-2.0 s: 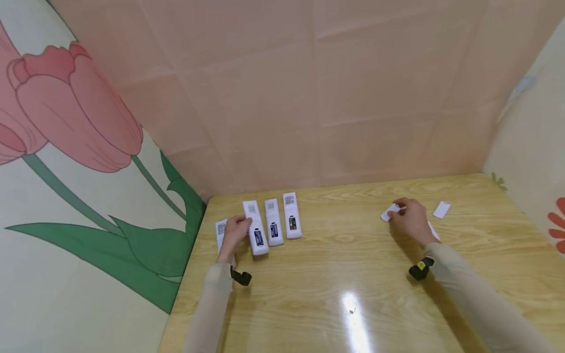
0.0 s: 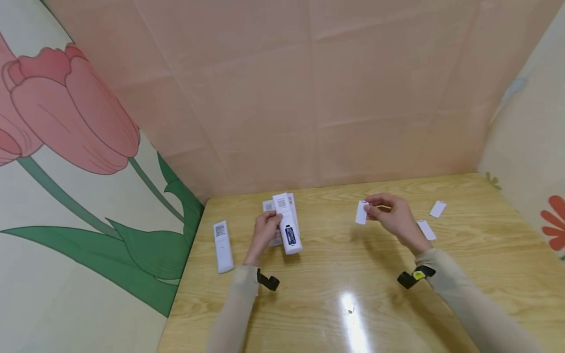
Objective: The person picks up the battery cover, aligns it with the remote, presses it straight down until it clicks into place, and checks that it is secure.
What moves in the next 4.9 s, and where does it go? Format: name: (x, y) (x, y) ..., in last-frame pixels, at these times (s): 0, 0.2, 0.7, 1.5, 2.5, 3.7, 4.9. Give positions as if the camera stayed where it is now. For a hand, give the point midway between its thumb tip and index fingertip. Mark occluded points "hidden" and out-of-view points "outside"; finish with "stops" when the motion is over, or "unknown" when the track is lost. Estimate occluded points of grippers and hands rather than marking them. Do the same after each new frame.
white remote control: (287, 224) (291, 223) (301, 224) (312, 224) (321, 225) (324, 225) (327, 224)
white battery cover: (362, 212) (361, 213) (354, 217) (340, 225) (327, 230) (328, 237) (330, 237)
left hand: (291, 214) (295, 213) (306, 213) (317, 212) (325, 213) (329, 213) (331, 212)
right hand: (376, 203) (374, 204) (367, 208) (353, 216) (339, 220) (339, 228) (340, 229)

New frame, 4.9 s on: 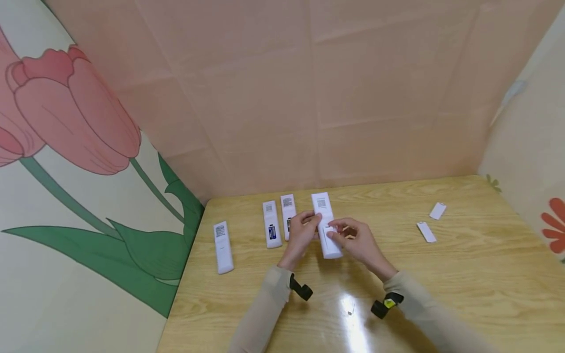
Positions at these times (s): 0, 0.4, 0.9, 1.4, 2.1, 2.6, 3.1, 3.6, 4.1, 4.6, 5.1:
white remote control: (327, 226) (326, 226) (326, 226) (326, 226) (326, 227) (324, 227) (316, 227) (307, 227) (301, 227) (294, 225) (288, 223)
white battery cover: (330, 238) (329, 238) (329, 239) (328, 240) (328, 239) (327, 241) (318, 242) (310, 240) (304, 240) (296, 239) (290, 237)
left hand: (331, 213) (330, 213) (330, 213) (330, 213) (329, 214) (327, 214) (320, 215) (311, 216) (305, 215) (297, 217) (290, 214)
right hand: (340, 230) (341, 228) (341, 231) (340, 232) (339, 232) (337, 233) (334, 236) (328, 243) (322, 243) (315, 241) (308, 241)

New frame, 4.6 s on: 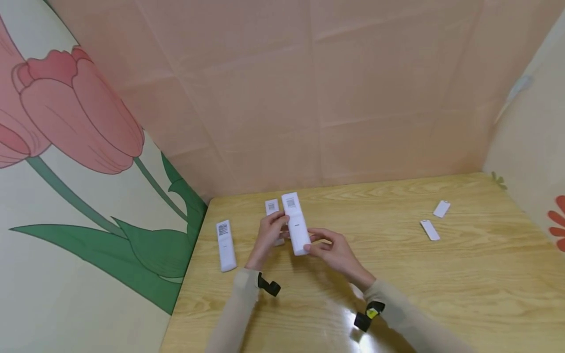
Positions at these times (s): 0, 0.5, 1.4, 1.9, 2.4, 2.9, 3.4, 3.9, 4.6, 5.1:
white remote control: (296, 224) (290, 222) (270, 221) (262, 222) (256, 222) (254, 225) (252, 230) (253, 232) stops
white battery cover: (298, 237) (293, 235) (272, 234) (264, 234) (259, 235) (257, 236) (255, 241) stops
left hand: (299, 215) (292, 213) (271, 215) (265, 215) (259, 217) (257, 220) (256, 225) (256, 230) stops
right hand: (317, 240) (310, 239) (289, 238) (282, 238) (277, 239) (273, 240) (272, 245) (272, 247) stops

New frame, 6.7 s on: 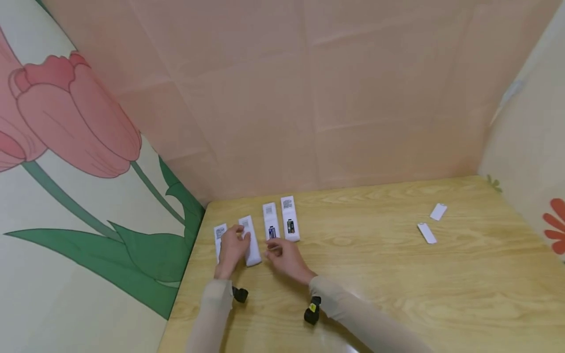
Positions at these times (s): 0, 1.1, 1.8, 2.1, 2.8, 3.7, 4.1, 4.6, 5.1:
left hand: (257, 231) (272, 226) (280, 224) (281, 224) (280, 224) (283, 225) (279, 223) (278, 223) (274, 217)
right hand: (275, 249) (311, 237) (340, 227) (354, 224) (376, 215) (414, 216) (424, 220) (432, 222) (436, 227)

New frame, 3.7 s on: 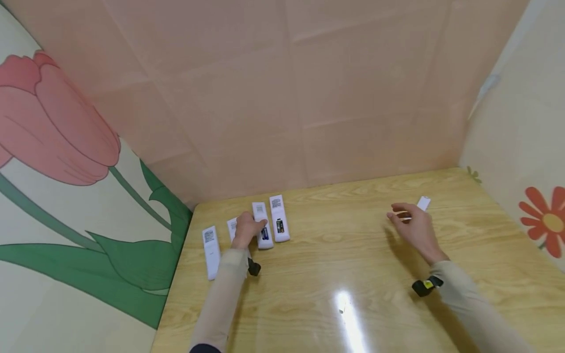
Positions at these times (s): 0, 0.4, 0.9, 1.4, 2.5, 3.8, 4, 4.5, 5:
white remote control: (262, 226) (262, 226) (262, 226) (258, 223) (267, 224) (277, 223) (280, 223) (284, 224) (288, 223)
white battery cover: (412, 226) (412, 226) (412, 226) (413, 223) (404, 222) (376, 221) (374, 221) (369, 220) (360, 219)
left hand: (273, 224) (269, 223) (267, 223) (263, 217) (272, 216) (283, 214) (284, 214) (290, 215) (295, 214)
right hand: (401, 211) (411, 214) (417, 216) (422, 220) (413, 214) (386, 211) (384, 211) (380, 211) (372, 208)

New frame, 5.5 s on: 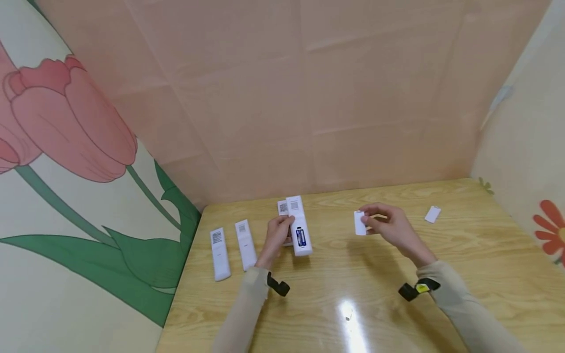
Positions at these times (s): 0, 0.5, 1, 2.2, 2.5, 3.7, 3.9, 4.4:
white remote control: (298, 226) (302, 227) (306, 226) (318, 225) (320, 226) (327, 229) stops
white battery cover: (360, 223) (355, 224) (350, 225) (337, 228) (334, 230) (330, 233) (330, 234) (329, 238)
left hand: (304, 216) (308, 218) (313, 217) (324, 216) (327, 218) (334, 220) stops
right hand: (372, 214) (367, 215) (362, 216) (348, 221) (345, 222) (342, 225) (342, 227) (342, 230)

